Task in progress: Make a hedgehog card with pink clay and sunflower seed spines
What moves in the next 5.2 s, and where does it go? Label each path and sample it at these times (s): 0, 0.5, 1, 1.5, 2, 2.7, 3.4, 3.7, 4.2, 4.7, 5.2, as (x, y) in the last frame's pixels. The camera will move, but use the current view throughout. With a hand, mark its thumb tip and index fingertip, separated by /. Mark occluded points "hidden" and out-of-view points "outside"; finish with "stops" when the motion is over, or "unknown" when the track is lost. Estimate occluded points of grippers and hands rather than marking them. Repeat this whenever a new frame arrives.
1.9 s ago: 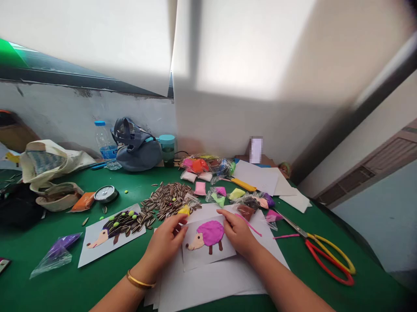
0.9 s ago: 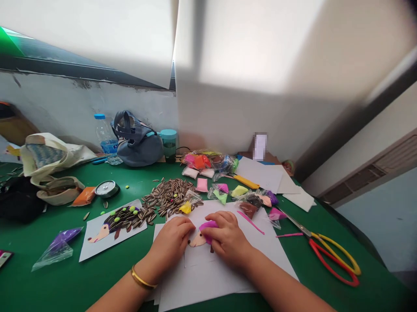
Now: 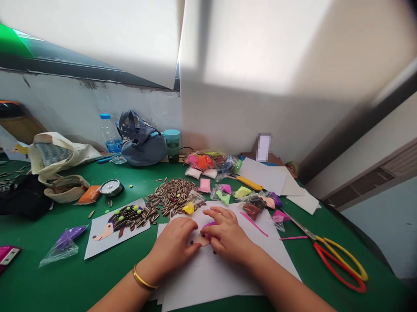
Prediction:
left hand: (196, 241)/(198, 233) (195, 260)/(196, 243) (207, 261)/(211, 228) (215, 263)/(214, 232) (214, 259)/(215, 233) (219, 260)/(220, 236) (216, 263)/(223, 246) (216, 264)/(222, 245) (214, 261)/(222, 248) (213, 258)/(219, 248) (209, 248)/(215, 239)
right hand: (212, 237)/(201, 236) (227, 237)/(214, 224) (224, 238)/(210, 229) (222, 237)/(211, 226) (225, 234)/(214, 225) (232, 241)/(218, 229) (233, 245)/(217, 232) (234, 252)/(217, 242) (229, 254)/(215, 239) (223, 260)/(213, 236) (222, 259)/(214, 233)

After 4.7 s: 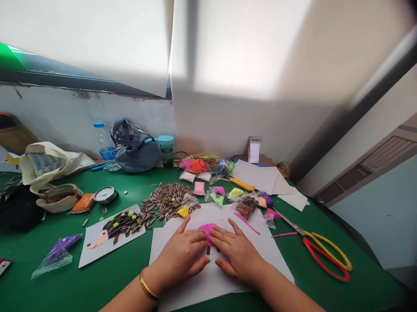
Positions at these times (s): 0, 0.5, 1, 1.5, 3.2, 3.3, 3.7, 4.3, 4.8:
left hand: (207, 259)/(213, 248) (203, 249)/(209, 240) (198, 254)/(203, 223) (198, 255)/(202, 224) (192, 233)/(203, 218) (193, 233)/(203, 218) (202, 246)/(203, 218) (201, 246)/(202, 220) (198, 247)/(202, 221)
right hand: (217, 261)/(207, 238) (216, 260)/(207, 234) (206, 264)/(200, 232) (208, 263)/(201, 232) unknown

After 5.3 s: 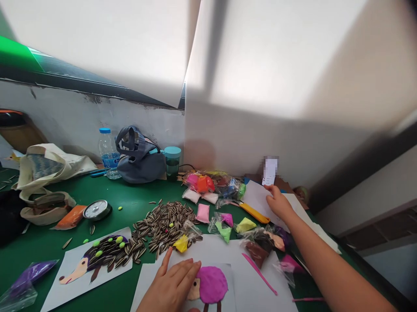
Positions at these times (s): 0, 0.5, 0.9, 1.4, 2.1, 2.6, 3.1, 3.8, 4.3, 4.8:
left hand: (193, 304)/(204, 267) (191, 303)/(204, 268) (196, 301)/(203, 267) (196, 299)/(204, 266) (199, 297)/(206, 264) (199, 300)/(206, 266) (198, 301)/(206, 267) (199, 301)/(207, 265) (192, 298)/(204, 267) outside/(202, 272)
right hand: (269, 197)/(265, 188) (269, 193)/(266, 188) (269, 193)/(266, 188) (267, 193)/(265, 187) (268, 192)/(265, 186) (268, 193)/(265, 187) (268, 192)/(265, 186) (268, 192)/(265, 186) (270, 190)/(267, 184) (244, 246)/(240, 237)

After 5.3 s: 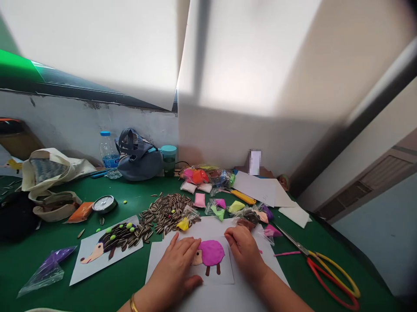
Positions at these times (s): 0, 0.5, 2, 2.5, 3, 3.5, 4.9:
left hand: (195, 279)/(203, 243) (197, 278)/(203, 244) (201, 282)/(205, 245) (200, 281)/(206, 245) (205, 290)/(211, 253) (215, 310)/(224, 267) (207, 297)/(211, 247)
right hand: (228, 234)/(226, 239) (226, 256)/(214, 247) (213, 272)/(204, 248) (216, 266)/(207, 252) (225, 266)/(215, 257) (233, 268)/(221, 265) (229, 281)/(214, 269)

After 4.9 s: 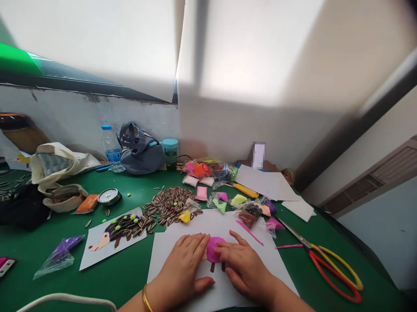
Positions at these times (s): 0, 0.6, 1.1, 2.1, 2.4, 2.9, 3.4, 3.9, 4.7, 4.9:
small bag of yellow clay: (186, 217) (187, 215) (169, 207) (166, 219) stops
handful of sunflower seeds: hidden hidden (178, 215) (211, 221) (213, 219) stops
single sunflower seed: hidden hidden hidden hidden hidden hidden hidden (220, 219) (214, 236) (210, 240)
left hand: (208, 284)/(211, 238) (191, 216)/(184, 210) (171, 206)/(168, 204) (197, 235)/(203, 234) (194, 235)/(201, 237) (196, 236)/(202, 236) (194, 239)/(201, 236) (194, 241)/(205, 241) (199, 242)/(205, 240) (199, 242)/(205, 241)
right hand: (228, 270)/(214, 259) (213, 220)/(207, 214) (177, 206)/(182, 194) (213, 221)/(208, 218) (221, 215)/(217, 217) (217, 217)/(216, 219) (228, 222)/(225, 225) (225, 220)/(220, 219) (219, 236)/(212, 236) (216, 239)/(210, 240)

